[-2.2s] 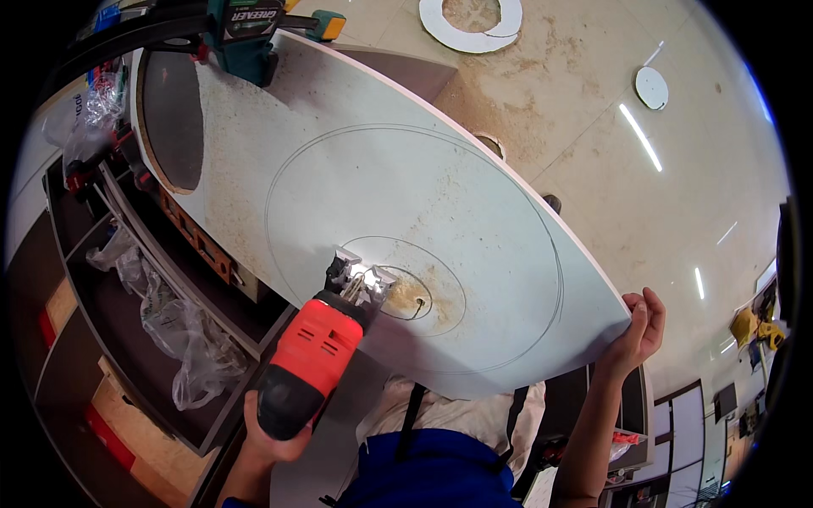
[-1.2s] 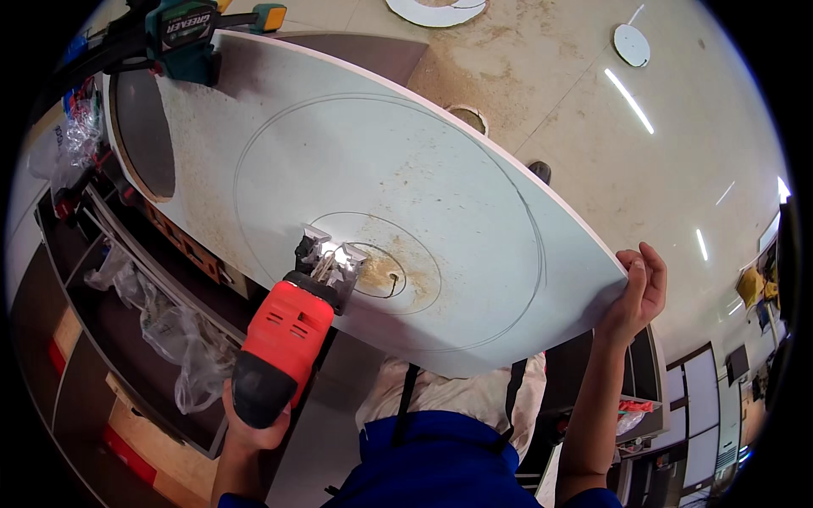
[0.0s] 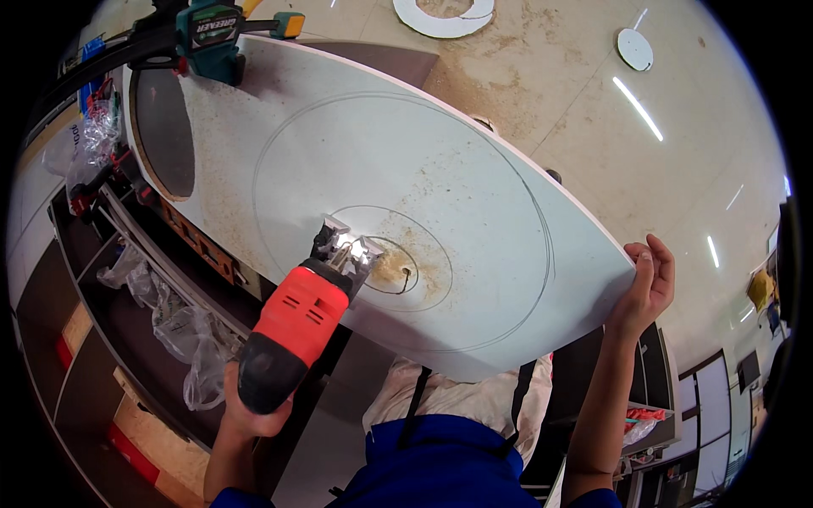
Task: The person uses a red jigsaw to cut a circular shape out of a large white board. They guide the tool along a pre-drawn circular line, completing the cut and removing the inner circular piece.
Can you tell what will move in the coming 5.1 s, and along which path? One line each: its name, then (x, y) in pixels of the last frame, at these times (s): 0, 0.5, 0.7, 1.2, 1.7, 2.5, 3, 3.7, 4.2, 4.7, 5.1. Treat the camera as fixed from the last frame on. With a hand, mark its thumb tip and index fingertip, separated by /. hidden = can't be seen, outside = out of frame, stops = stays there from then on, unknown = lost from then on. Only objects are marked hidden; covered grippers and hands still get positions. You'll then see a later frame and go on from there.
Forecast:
left hand: (287, 393)/(290, 380) (283, 391)/(283, 377) (280, 390)/(278, 376) (283, 400)/(280, 373) (283, 399)/(281, 370) (279, 393)/(281, 369) (274, 394)/(282, 359) (269, 392)/(276, 353) (264, 390)/(272, 356) stops

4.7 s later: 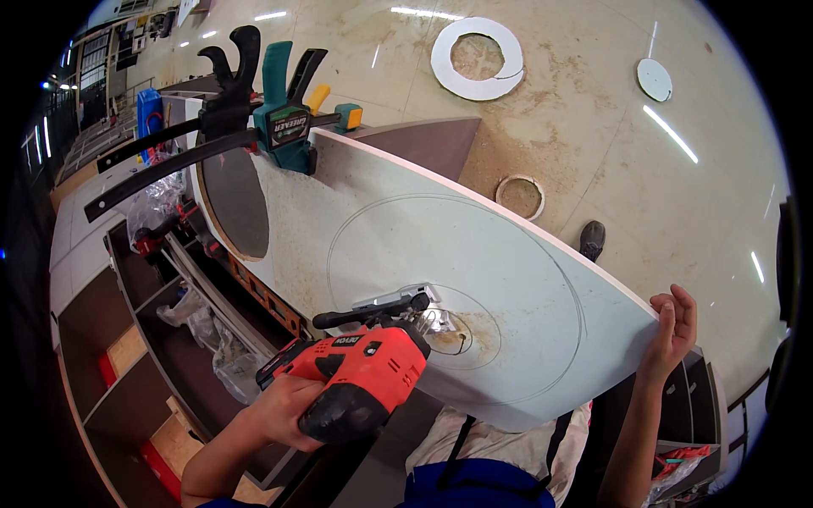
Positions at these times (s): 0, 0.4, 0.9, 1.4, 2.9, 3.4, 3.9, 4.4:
red and black jigsaw: (363, 361) (364, 360) (364, 359) (361, 357) (356, 351) stops
left hand: (330, 428)/(345, 399) (329, 428)/(342, 400) (326, 427)/(333, 403) (322, 426)/(321, 405) (314, 417)/(307, 398) (309, 417)/(311, 395) stops

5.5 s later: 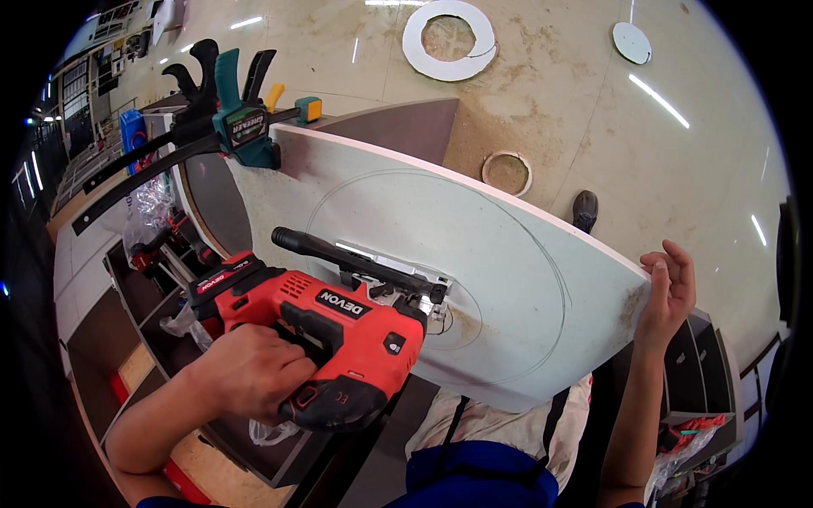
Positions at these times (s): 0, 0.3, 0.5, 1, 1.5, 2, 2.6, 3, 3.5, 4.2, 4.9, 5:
red and black jigsaw: (338, 325) (338, 325) (339, 323) (342, 317) (336, 309) (337, 319) (334, 310) (340, 310) (341, 308) stops
left hand: (287, 397)/(295, 376) (288, 396)/(298, 376) (288, 394)/(295, 375) (286, 390)/(299, 366) (276, 367)/(287, 350) (282, 372)/(297, 361) (275, 366)/(292, 353) (277, 367)/(295, 357) (274, 364)/(292, 357) (274, 364)/(291, 351) (269, 363)/(299, 351) (268, 362)/(297, 349)
right hand: (662, 261)/(663, 243) (662, 260)/(663, 242) (663, 260)/(663, 241) (658, 255)/(662, 238) (641, 306)/(656, 284) (549, 384)/(549, 364) (547, 382)/(563, 354) (547, 380)/(559, 354) (547, 379)/(556, 356) stops

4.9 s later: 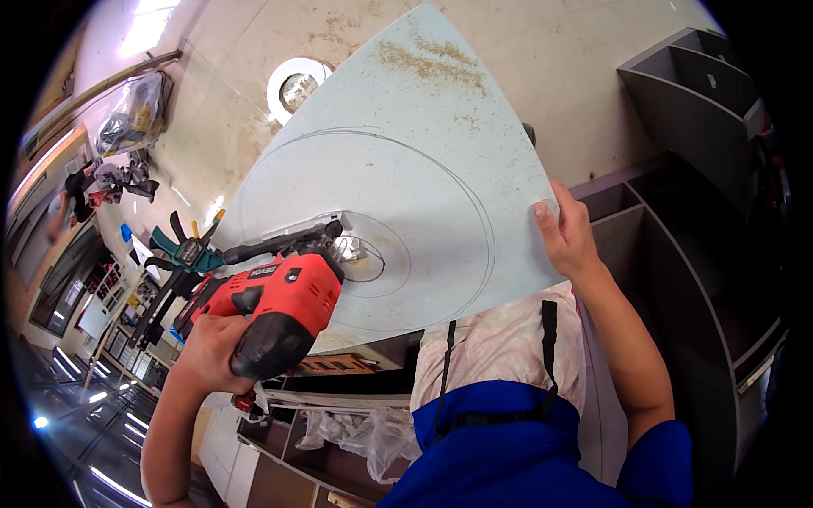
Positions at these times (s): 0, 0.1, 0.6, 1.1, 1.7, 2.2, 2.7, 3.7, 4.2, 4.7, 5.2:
left hand: (255, 363)/(260, 339) (254, 362)/(258, 338) (251, 361)/(245, 343) (249, 362)/(240, 343) (249, 361)/(241, 342) (248, 362)/(240, 341) (248, 360)/(241, 341) stops

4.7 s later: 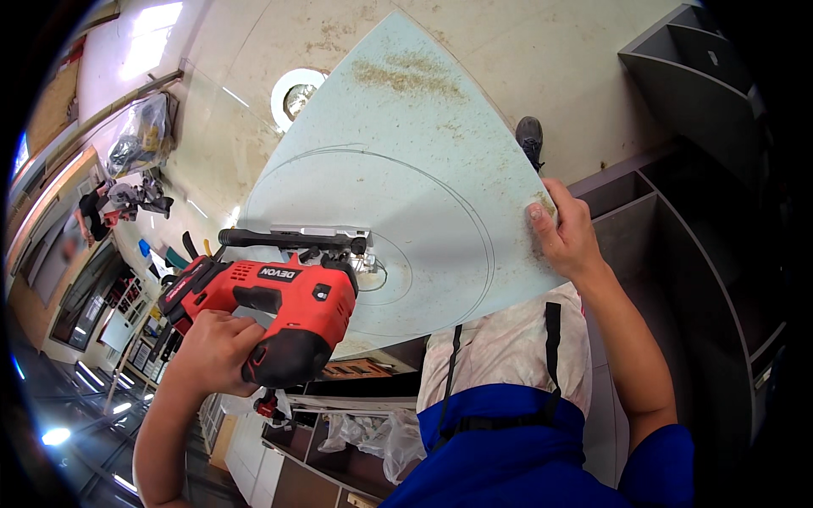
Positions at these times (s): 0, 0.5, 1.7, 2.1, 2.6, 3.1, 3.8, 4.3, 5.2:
red and black jigsaw: (280, 295) (280, 296) (243, 330) (261, 276) (302, 271) (283, 244) (286, 246) (279, 233) (284, 231)
left hand: (252, 369)/(251, 346) (253, 369)/(254, 346) (496, 295)/(462, 320) (550, 196)/(547, 208) (548, 167)/(543, 157) (547, 157)/(541, 148) (545, 139)/(565, 165) (547, 134)/(567, 159) (539, 127)/(569, 157)
right hand: (531, 207)/(533, 193) (530, 208)/(532, 194) (240, 287)/(231, 339) (221, 247)/(238, 246) (243, 266)/(271, 272) (217, 274)/(239, 272) (221, 271)/(241, 272) (210, 253)/(230, 258) (209, 252)/(235, 254)

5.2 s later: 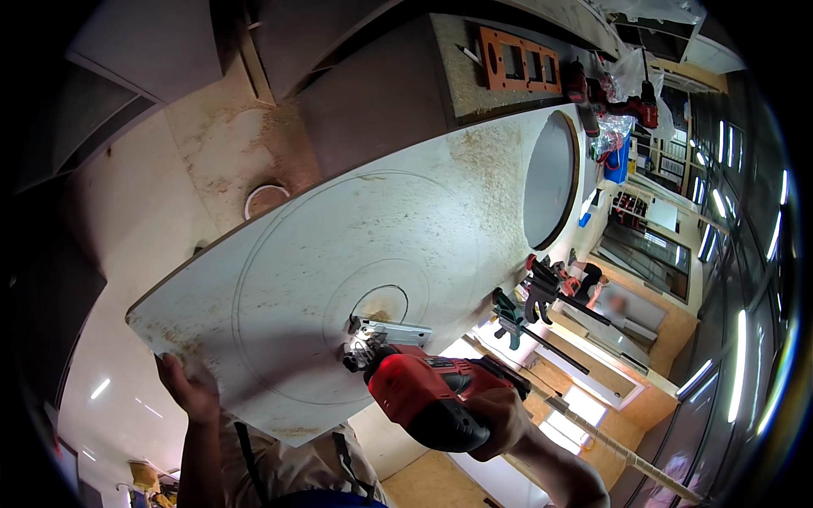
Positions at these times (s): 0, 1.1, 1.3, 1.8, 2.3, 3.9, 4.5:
red and black jigsaw: (423, 387) (421, 388) (421, 388) (418, 390) (417, 391) (412, 392) (407, 393)
left hand: (192, 356)/(165, 354) (165, 358)/(163, 331) (169, 354)/(164, 329) (162, 357)/(164, 333) (163, 355)/(159, 327) (172, 357)/(163, 332) (172, 359)/(165, 330)
right hand: (465, 427)/(458, 412) (465, 432)/(470, 419) (465, 432)/(464, 414) (460, 439)/(460, 416) (463, 435)/(462, 421) (450, 436)/(449, 414) (445, 439)/(450, 426)

